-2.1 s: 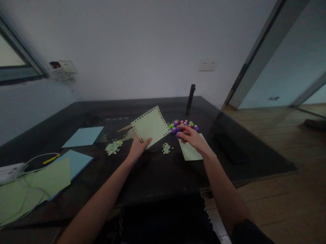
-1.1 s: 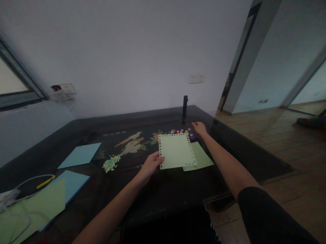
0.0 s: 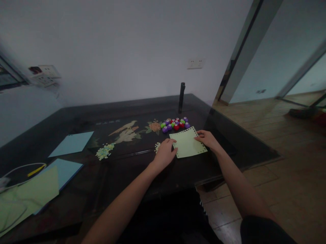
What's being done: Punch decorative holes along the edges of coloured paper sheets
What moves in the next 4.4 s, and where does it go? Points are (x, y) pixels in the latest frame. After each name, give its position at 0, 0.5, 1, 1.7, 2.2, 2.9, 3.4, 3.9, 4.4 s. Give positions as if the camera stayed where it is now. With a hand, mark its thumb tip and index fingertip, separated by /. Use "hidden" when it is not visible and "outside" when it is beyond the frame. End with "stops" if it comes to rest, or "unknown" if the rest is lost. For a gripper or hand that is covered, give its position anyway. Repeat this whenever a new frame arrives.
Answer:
left hand: (176, 148)/(178, 143) (182, 160)/(181, 149) (182, 158)/(181, 149) (175, 155)/(177, 154) (161, 183)/(158, 186) (161, 179)/(157, 183) (162, 177)/(157, 182) (161, 177)/(157, 182) (162, 174)/(155, 180)
right hand: (195, 138)/(195, 135) (194, 138)/(195, 134) (197, 136)/(196, 133) (192, 130)/(191, 132) (163, 175)/(170, 179) (161, 171)/(168, 176) (161, 170)/(168, 175) (161, 169)/(167, 175) (162, 165)/(169, 172)

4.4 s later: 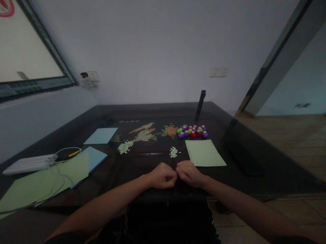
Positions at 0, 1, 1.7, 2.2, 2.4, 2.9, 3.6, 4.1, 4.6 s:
small pile of green paper cutouts: (174, 152) (173, 152) (155, 158) hidden hidden hidden hidden hidden hidden
left hand: (176, 179)/(168, 184) (183, 140)/(181, 136) (154, 137)/(155, 135) unknown
right hand: (177, 170)/(183, 179) (203, 147)/(198, 159) (200, 148)/(197, 160) (198, 150)/(196, 163) (196, 151)/(194, 163) (194, 151)/(194, 163) stops

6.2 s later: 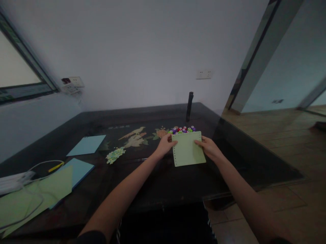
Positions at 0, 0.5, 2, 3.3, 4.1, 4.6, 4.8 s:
light green sheet with punched edges: (188, 148) (162, 162) (144, 163) (146, 167) (144, 165) stops
stack of punched light green sheets: (189, 150) (164, 162) (146, 165) hidden hidden hidden hidden
left hand: (177, 143)/(177, 139) (151, 157)/(150, 154) (135, 169)/(133, 161) (144, 164)/(146, 154) (160, 147)/(160, 142) (183, 133)/(182, 127) (180, 133)/(179, 128)
right hand: (194, 141)/(193, 137) (175, 156)/(174, 152) (159, 173)/(160, 153) (148, 167)/(151, 152) (172, 140)/(173, 129) (183, 138)/(182, 128) (179, 138)/(179, 129)

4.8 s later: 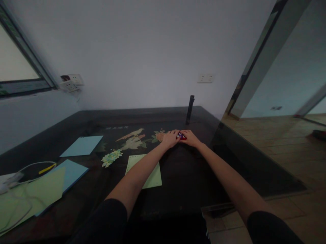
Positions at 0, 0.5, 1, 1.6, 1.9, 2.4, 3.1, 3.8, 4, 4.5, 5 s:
bunch of colourful craft punches: (181, 136) (156, 138) (145, 140) (142, 142) stops
left hand: (180, 137)/(179, 131) (156, 140)/(156, 134) (144, 140)/(145, 135) (145, 161)/(149, 155) (146, 168)/(149, 160) (144, 190)/(148, 178) (138, 187)/(144, 178) (160, 207)/(156, 206) (160, 206)/(154, 207) stops
right hand: (178, 142)/(179, 132) (153, 144)/(156, 134) (142, 146)/(145, 134) (161, 162)/(159, 159) (160, 172)/(158, 167) (161, 180)/(157, 172) (158, 184)/(157, 181) (165, 198)/(171, 199) (164, 200)/(170, 202) (164, 197)/(169, 199) (163, 196)/(169, 199)

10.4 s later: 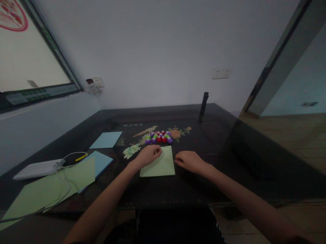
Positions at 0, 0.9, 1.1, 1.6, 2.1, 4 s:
light green sheet with punched edges: (158, 161) (158, 161) (158, 161) (158, 159) (158, 159) (148, 133)
left hand: (161, 153)/(159, 156) (151, 156)/(153, 146) (152, 156)/(152, 146) (151, 156)/(150, 147) (151, 155)/(151, 148) (149, 142)/(150, 142)
right hand: (176, 161)/(179, 164) (167, 153)/(168, 145) (167, 152)/(168, 145) (167, 153)/(168, 144) (167, 153)/(169, 145) (176, 135)/(174, 139)

